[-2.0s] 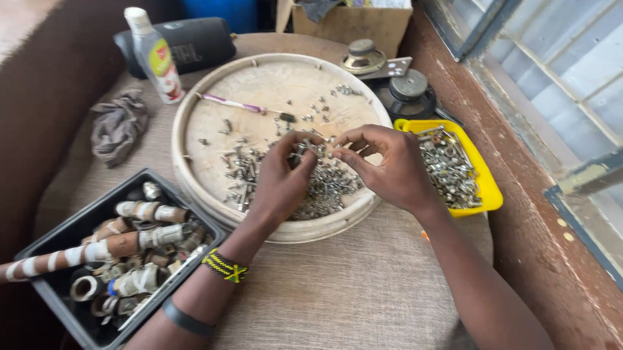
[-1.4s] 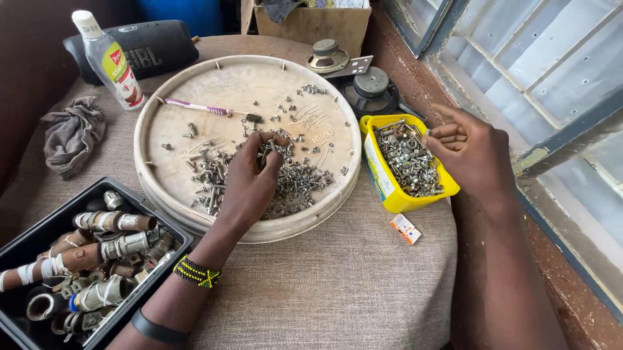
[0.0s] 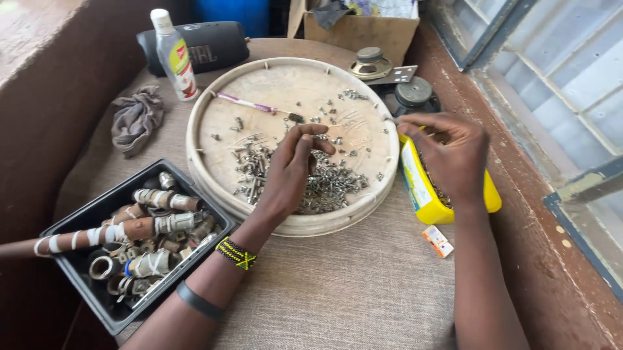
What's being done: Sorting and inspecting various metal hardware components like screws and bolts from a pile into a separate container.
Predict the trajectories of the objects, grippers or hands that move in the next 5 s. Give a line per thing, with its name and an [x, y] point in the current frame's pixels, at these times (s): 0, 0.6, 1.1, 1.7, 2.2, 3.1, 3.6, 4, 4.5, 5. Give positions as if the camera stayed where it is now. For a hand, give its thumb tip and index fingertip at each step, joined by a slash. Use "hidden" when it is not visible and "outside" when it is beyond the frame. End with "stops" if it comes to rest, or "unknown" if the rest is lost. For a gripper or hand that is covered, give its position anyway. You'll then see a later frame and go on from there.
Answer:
short steel bolt: [392, 120] [434, 137] hidden hidden hidden hidden hidden hidden hidden hidden
long silver bolt: hidden hidden [323, 159] [352, 147] [425, 146] hidden hidden hidden hidden hidden
left hand: [305, 137]/[328, 130] [318, 142]/[330, 133] [320, 132]/[335, 133] [353, 154]/[348, 138] [268, 125]/[281, 119] [236, 118]/[246, 111] [258, 126]/[273, 122] [268, 131]/[281, 125] [276, 131]/[286, 130] [271, 131]/[283, 126]
right hand: [400, 124]/[400, 115] [447, 141]/[440, 133] [336, 162]/[333, 148] [369, 169]/[361, 157] [431, 158]/[429, 144] [327, 201]/[319, 157] [307, 188]/[299, 178] [348, 174]/[336, 166] [316, 197]/[302, 177] [320, 183]/[307, 176]

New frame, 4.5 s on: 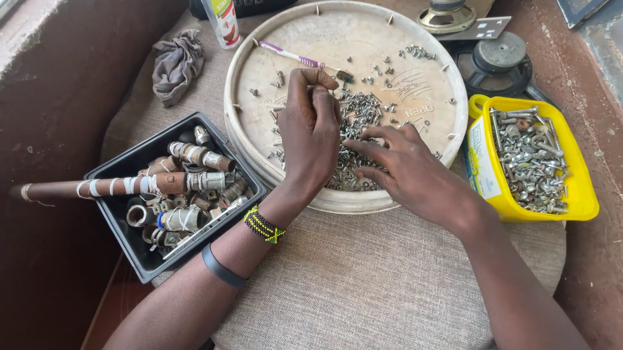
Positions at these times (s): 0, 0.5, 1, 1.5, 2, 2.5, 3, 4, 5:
handful of small screws and nuts: hidden hidden hidden [335, 121] [338, 119] [342, 122] [356, 131] [331, 114] [365, 135]
left hand: [319, 90]/[331, 90] [314, 89]/[329, 84] [343, 96]/[374, 103] [328, 103]/[357, 102] [331, 101]/[358, 108] [336, 102]/[361, 114] [346, 107]/[372, 111] [322, 103]/[348, 95] [357, 112]/[386, 120]
right hand: [356, 172]/[343, 147] [363, 155]/[349, 146] [361, 120]/[354, 106] [359, 186]/[350, 174] [350, 189]/[341, 183] [359, 189]/[358, 182] [369, 133]/[370, 119] [346, 170]/[342, 150] [370, 119]/[363, 108]

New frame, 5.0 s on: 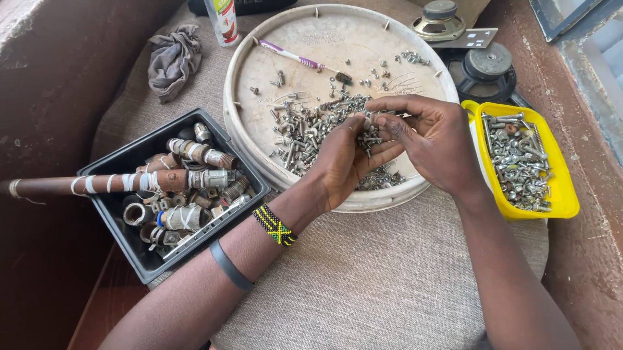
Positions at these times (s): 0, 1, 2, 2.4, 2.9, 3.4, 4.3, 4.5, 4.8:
handful of small screws and nuts: [368, 134] [369, 137] [375, 140] [372, 144] [379, 146] [379, 150] [367, 144] [370, 147] [373, 147]
small silver washer: hidden [392, 109] [550, 102] [565, 178] hidden hidden hidden hidden hidden
small silver screw: hidden hidden hidden hidden [391, 115] [396, 115] [532, 136] [549, 156] hidden
left hand: [362, 111]/[388, 120] [372, 117]/[397, 119] [372, 115]/[393, 124] [379, 116]/[393, 128] [387, 112]/[396, 139] [392, 108]/[388, 152] [375, 131]/[384, 121] [374, 127]/[393, 121] [381, 123]/[402, 126]
right hand: [377, 118]/[370, 107] [395, 110]/[396, 100] [549, 111]/[552, 103] [565, 188]/[575, 173] [516, 175]/[514, 164] [401, 128]/[395, 124] [545, 152]/[539, 143] [563, 171]/[563, 157] [570, 173]/[563, 151]

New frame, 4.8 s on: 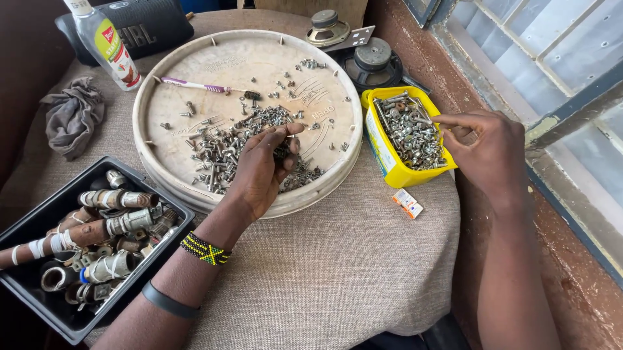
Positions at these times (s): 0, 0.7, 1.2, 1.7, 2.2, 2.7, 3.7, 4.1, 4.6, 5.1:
handful of small screws and nuts: [282, 151] [274, 143] [282, 154] [285, 151] [285, 150] [276, 147] [277, 146] [278, 146] [284, 148] [269, 142]
small silver screw: hidden hidden [298, 128] [302, 129] [382, 116] hidden hidden hidden hidden hidden
thin silver bolt: hidden hidden hidden hidden hidden hidden hidden hidden [287, 142] [297, 125]
left hand: [282, 128]/[301, 126] [257, 125]/[288, 122] [289, 126]/[301, 133] [289, 120]/[297, 135] [283, 123]/[300, 132] [261, 125]/[287, 122] [261, 125]/[295, 124] [263, 124]/[296, 123] [277, 123]/[302, 123] [292, 122]/[298, 126]
right hand: [445, 132]/[434, 115] [283, 154]/[273, 144] [303, 124]/[298, 117] [316, 131]/[310, 127] [389, 115]/[386, 111] [302, 139]/[293, 129] [284, 157]/[277, 150] [276, 161]/[268, 154] [295, 141]/[292, 136] [306, 127]/[303, 119]

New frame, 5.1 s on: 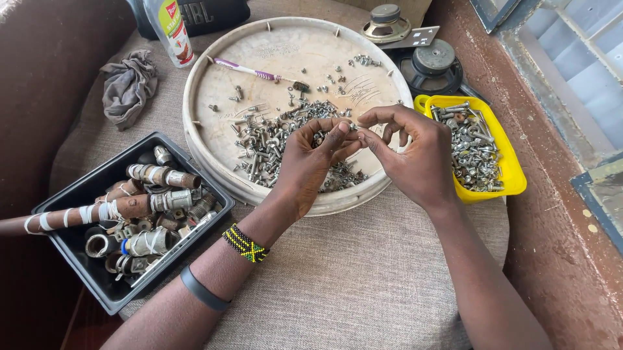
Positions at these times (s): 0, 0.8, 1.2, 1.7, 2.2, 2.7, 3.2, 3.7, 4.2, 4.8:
thin silver bolt: [352, 126] [358, 129] [356, 125] [359, 124] [358, 126] [370, 118] [479, 111] hidden hidden hidden
small metal nut: hidden [365, 132] [378, 120] [493, 111] hidden hidden hidden hidden hidden hidden
left hand: [348, 122]/[350, 126] [352, 122]/[355, 126] [343, 116]/[345, 126] [347, 120]/[351, 129] [346, 119]/[354, 132] [321, 113]/[342, 118] [316, 123]/[338, 114] [314, 114]/[341, 117] [296, 111]/[328, 109] [316, 125]/[339, 115]
right hand: [363, 130]/[362, 121] [365, 137]/[362, 126] [377, 118]/[377, 115] [488, 119]/[495, 103] [409, 127]/[398, 110] [386, 121]/[376, 108] [491, 112]/[495, 107] [485, 114]/[485, 93] [327, 148]/[318, 124] [347, 136]/[345, 130]

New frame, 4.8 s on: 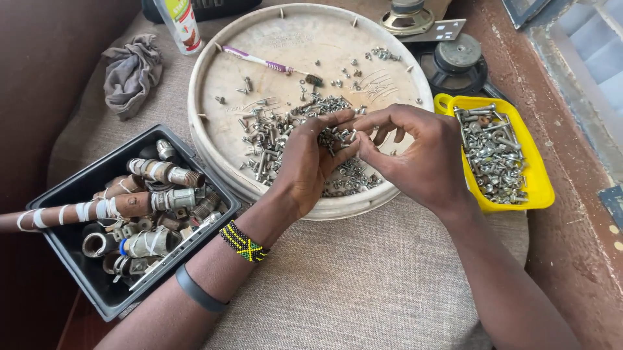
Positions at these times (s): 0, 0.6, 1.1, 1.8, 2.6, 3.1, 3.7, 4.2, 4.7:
small metal fastener: [354, 133] [495, 110] hidden hidden hidden hidden hidden hidden hidden
left hand: [327, 121]/[352, 112] [331, 120]/[354, 110] [325, 111]/[351, 111] [318, 114]/[345, 112] [322, 111]/[349, 113] [322, 111]/[349, 114] [324, 108]/[349, 117] [325, 108]/[351, 118] [309, 110]/[341, 107]
right hand: [360, 136]/[359, 129] [499, 114]/[502, 107] [437, 118]/[435, 109] [405, 157]/[394, 151] [401, 153]/[398, 154] [396, 155]/[392, 156] [495, 85]/[504, 77] [489, 99]/[492, 86] [357, 136]/[349, 122]

